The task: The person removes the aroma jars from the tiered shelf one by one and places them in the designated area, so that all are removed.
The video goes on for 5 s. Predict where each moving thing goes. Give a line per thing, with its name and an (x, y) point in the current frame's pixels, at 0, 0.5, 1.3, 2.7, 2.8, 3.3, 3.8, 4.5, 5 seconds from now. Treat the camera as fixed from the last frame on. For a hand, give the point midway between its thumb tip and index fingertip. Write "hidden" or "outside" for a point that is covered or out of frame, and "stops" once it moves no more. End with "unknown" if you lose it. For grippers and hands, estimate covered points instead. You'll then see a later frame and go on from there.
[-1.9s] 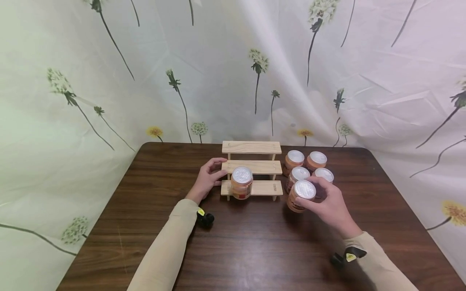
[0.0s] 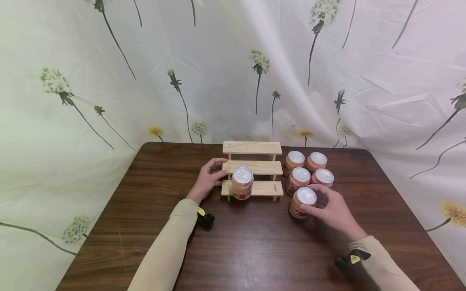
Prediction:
orange jar with silver lid: (242, 184) (242, 184) (242, 184) (242, 184) (242, 183) (242, 184) (243, 183) (257, 181) (281, 182)
right hand: (293, 198) (294, 196) (264, 181) (230, 176) (230, 176) (230, 176) (231, 176) (245, 173) (271, 174)

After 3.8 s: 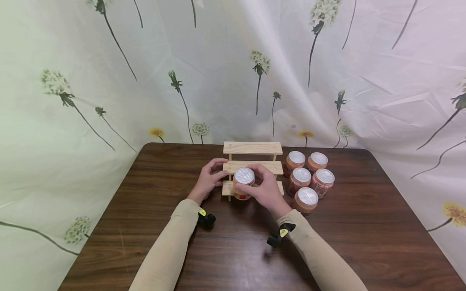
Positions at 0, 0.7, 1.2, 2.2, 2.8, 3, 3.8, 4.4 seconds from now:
orange jar with silver lid: (244, 184) (257, 181) (282, 182) (333, 187) (338, 198) (333, 202) (328, 204) (328, 204)
right hand: (231, 176) (246, 174) (271, 174) (325, 179) (330, 190) (325, 194) (319, 197) (319, 197)

